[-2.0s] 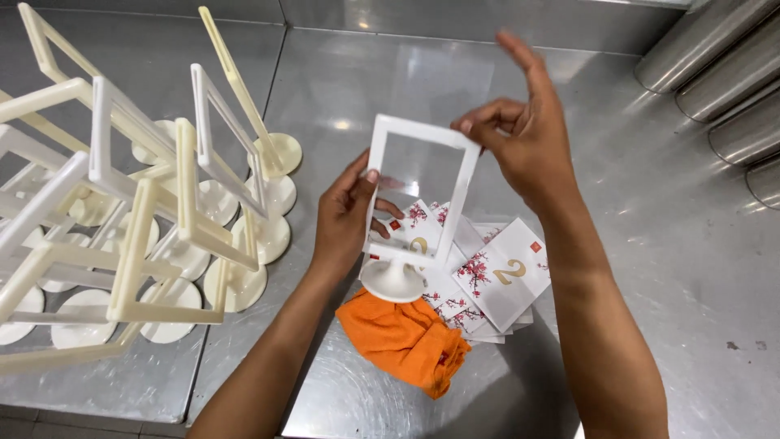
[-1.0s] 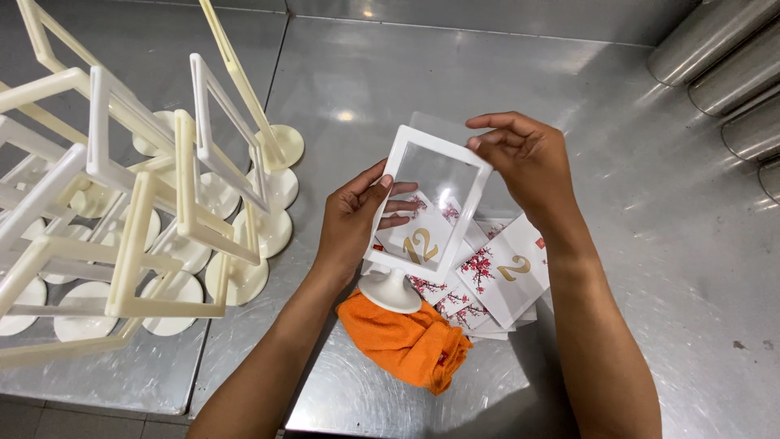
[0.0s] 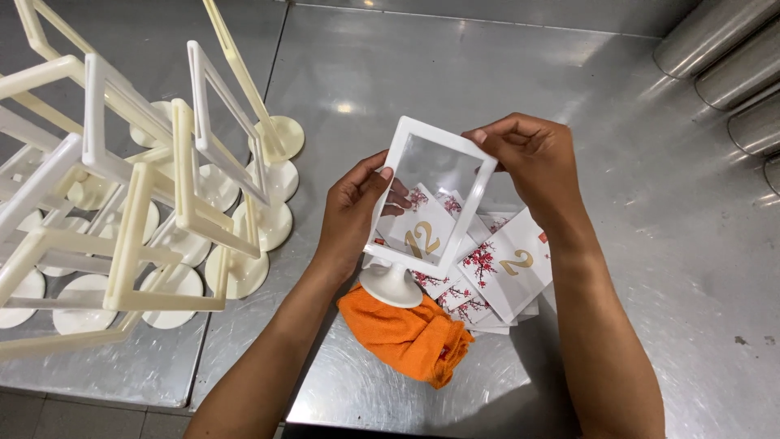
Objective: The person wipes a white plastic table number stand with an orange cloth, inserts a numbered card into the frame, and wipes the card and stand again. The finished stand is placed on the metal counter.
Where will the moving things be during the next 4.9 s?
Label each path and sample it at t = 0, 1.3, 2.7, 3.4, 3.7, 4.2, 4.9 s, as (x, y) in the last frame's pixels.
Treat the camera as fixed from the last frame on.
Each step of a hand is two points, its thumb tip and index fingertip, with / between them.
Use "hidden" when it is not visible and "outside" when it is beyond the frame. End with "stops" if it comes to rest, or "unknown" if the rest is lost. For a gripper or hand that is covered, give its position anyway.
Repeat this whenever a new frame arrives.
white plastic table number stand: (425, 209) (366, 182) (363, 196) stops
orange cloth: (406, 333) (381, 320) (676, 238) (674, 239) (677, 239) (651, 232) (571, 229)
floral number 2 card: (516, 263) (516, 263) (519, 253) (515, 245) (523, 241) (512, 234) (484, 268)
clear plastic sheet: (431, 195) (367, 174) (359, 191) stops
left hand: (386, 170)/(395, 152) (313, 174)/(311, 155) (504, 272)/(502, 257) (510, 307)/(501, 275) (503, 264)/(512, 264) (446, 222)/(447, 221) (486, 285)/(467, 273)
right hand: (469, 134)/(468, 133) (391, 375)/(391, 310) (719, 228)/(659, 196) (715, 241)/(662, 204) (717, 244)/(666, 207) (667, 251)/(665, 227) (558, 234)/(579, 212)

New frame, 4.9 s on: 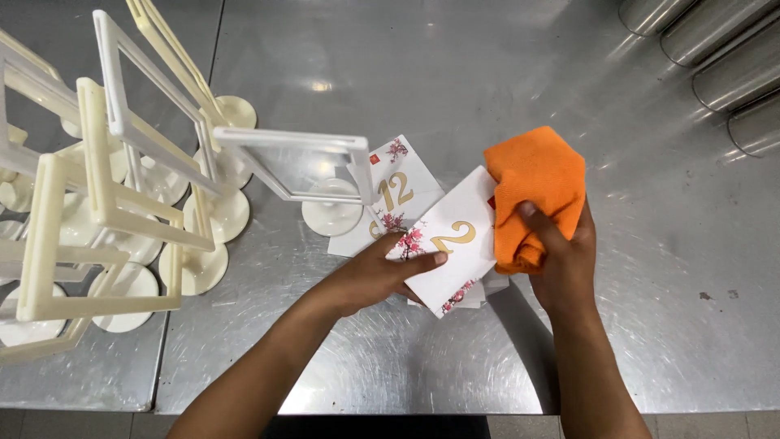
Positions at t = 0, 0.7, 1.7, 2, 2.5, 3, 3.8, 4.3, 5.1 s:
orange cloth: (536, 195) (550, 202) (486, 231) (439, 251) (419, 276) (409, 286) (536, 282) (420, 262) (448, 234)
floral number 2 card: (451, 241) (425, 183) (437, 231) (411, 243) (414, 239) (420, 242) (431, 258) (409, 246) (411, 264)
left hand: (451, 258)/(436, 249) (414, 222)/(448, 195) (388, 200)/(447, 197) (369, 189)/(441, 186) (380, 189)/(444, 182) (392, 192)/(455, 192) (426, 221)/(444, 223) (407, 204)/(456, 214) (385, 194)/(449, 204)
right hand: (524, 202)/(545, 178) (596, 198)/(575, 199) (480, 234)/(525, 165) (426, 271)/(439, 222) (390, 309)/(369, 289) (414, 308)/(364, 310) (495, 316)/(512, 280) (405, 300)/(389, 266) (446, 255)/(412, 218)

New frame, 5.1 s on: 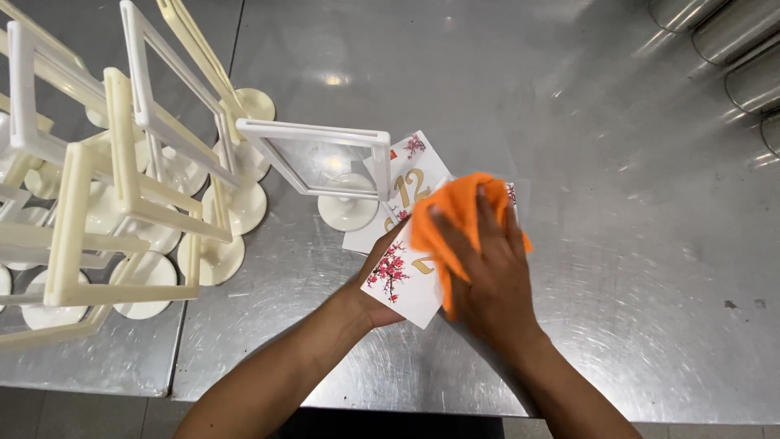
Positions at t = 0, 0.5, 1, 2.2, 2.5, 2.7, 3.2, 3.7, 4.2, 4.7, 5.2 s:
white plastic table number stand: (331, 167) (331, 167) (331, 167) (335, 169) (327, 196) (340, 198) (362, 203) stops
orange cloth: (466, 229) (476, 224) (518, 292) (494, 257) stops
floral number 2 card: (424, 260) (422, 256) (441, 274) (456, 260) (479, 232) (516, 172) (501, 36) (477, 63) (475, 72) (451, 91) (429, 109)
clear plastic sheet: (328, 161) (328, 161) (328, 161) (336, 161) (328, 187) (343, 190) (369, 198) stops
left hand: (400, 188)/(465, 200) (400, 185)/(467, 207) (420, 223)/(459, 221) (258, 152)/(290, 130) (243, 150)/(284, 161) (270, 153)/(305, 148) (339, 173)/(334, 160) (336, 167)/(328, 160) (333, 165)/(325, 160) (338, 165)/(329, 158) (338, 166)/(332, 155)
right hand: (460, 252)/(427, 213) (467, 256)/(425, 217) (545, 237)/(513, 206) (486, 233)/(478, 226) (514, 216)/(512, 207) (566, 162)/(563, 176) (570, 20)/(565, 34) (548, 46)/(551, 35) (548, 54)/(555, 82) (509, 61)/(525, 126) (480, 81)/(500, 108)

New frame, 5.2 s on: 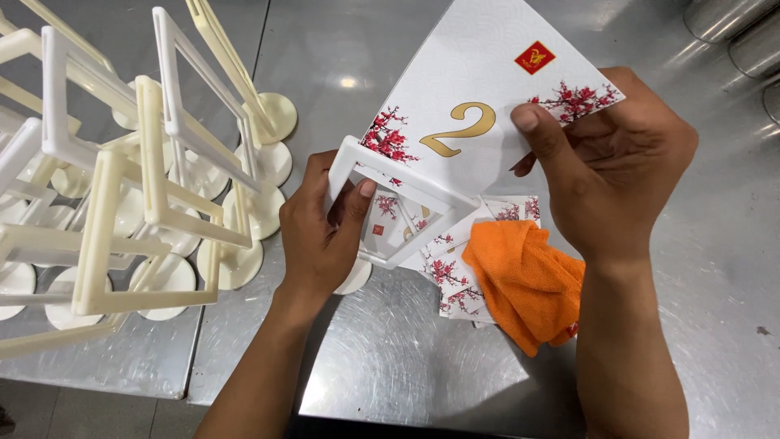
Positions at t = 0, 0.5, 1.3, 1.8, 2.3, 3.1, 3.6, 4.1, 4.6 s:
white plastic table number stand: (390, 213) (390, 208) (375, 191) (346, 148) stops
orange cloth: (523, 280) (523, 280) (523, 280) (523, 280) (523, 280) (523, 280) (523, 280) (526, 269) (485, 220)
floral number 2 card: (463, 127) (414, 165) (380, 190) (348, 150) stops
clear plastic sheet: hidden hidden hidden (493, 174) (493, 173) (466, 202) (444, 238) (424, 240) (428, 251)
left hand: (366, 182)/(359, 169) (363, 180)/(357, 172) (344, 180)/(337, 164) (321, 164)/(309, 139) (330, 211)/(230, 195) (436, 232)/(429, 174) (402, 189)/(472, 184) (393, 182)/(449, 164) (411, 195)/(473, 190)
right hand: (520, 100)/(539, 128) (450, 148)/(492, 65) (485, 132)/(463, 119) (493, 181)/(478, 140) (477, 222)/(487, 138) (503, 184)/(482, 154) (478, 178)/(460, 135) (535, 267)/(511, 233) (474, 224)/(478, 188)

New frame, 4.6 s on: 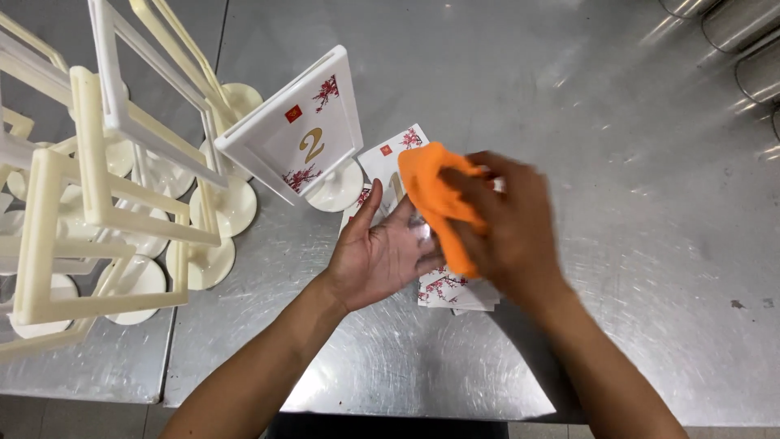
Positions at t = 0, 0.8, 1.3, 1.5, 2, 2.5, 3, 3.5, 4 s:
orange cloth: (445, 201) (399, 229) (421, 209) (390, 261) (433, 211) (437, 218) (408, 231) (536, 222) (462, 227)
clear plastic sheet: (400, 238) (397, 237) (401, 241) (408, 230) (399, 247) (393, 240) (398, 240) (411, 217) (422, 242)
left hand: (379, 181)/(443, 173) (371, 181)/(434, 173) (390, 189)/(459, 197) (381, 177)/(448, 184) (398, 195)/(454, 193) (377, 179)/(448, 179) (387, 184)/(449, 184) (396, 193)/(425, 168) (437, 227)/(446, 185)
right hand: (444, 207)/(445, 170) (397, 261)/(391, 234) (432, 227)/(416, 201) (395, 282)/(378, 271) (433, 223)/(429, 191) (440, 223)/(430, 200) (413, 254)/(398, 229) (584, 231)/(567, 215) (458, 224)/(466, 205)

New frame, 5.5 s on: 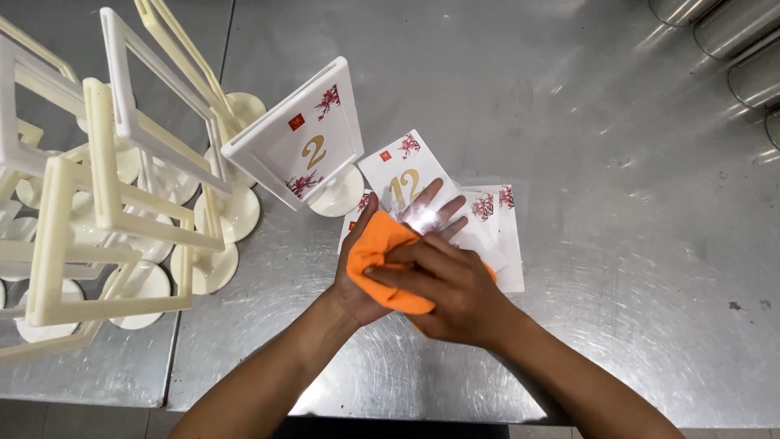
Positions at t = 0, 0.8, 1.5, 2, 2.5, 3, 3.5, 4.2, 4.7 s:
white plastic table number stand: (308, 146) (308, 146) (308, 146) (308, 146) (308, 146) (313, 151) (369, 193) (380, 199) (385, 207)
orange cloth: (390, 262) (424, 231) (463, 298) (489, 278) stops
floral number 2 card: (312, 150) (312, 150) (312, 150) (312, 150) (312, 150) (314, 149) (372, 186) (384, 193) (389, 201)
clear plastic sheet: (408, 232) (394, 248) (384, 233) (398, 237) (469, 164) (466, 168) (537, 130) (527, 83) (499, 85)
left hand: (369, 190)/(439, 182) (379, 185)/(451, 186) (367, 204)/(415, 159) (384, 216)/(427, 171) (328, 167)/(190, 169) (316, 159)/(292, 138) (360, 187)/(350, 176) (372, 195)/(359, 198) (378, 201)/(364, 183)
right hand: (388, 287)/(372, 274) (420, 244)/(411, 223) (445, 311)/(419, 298) (443, 217)/(441, 217) (500, 164)/(499, 160) (500, 163)/(496, 160) (563, 142)/(568, 144) (642, 68)/(647, 61) (596, 51)/(609, 53)

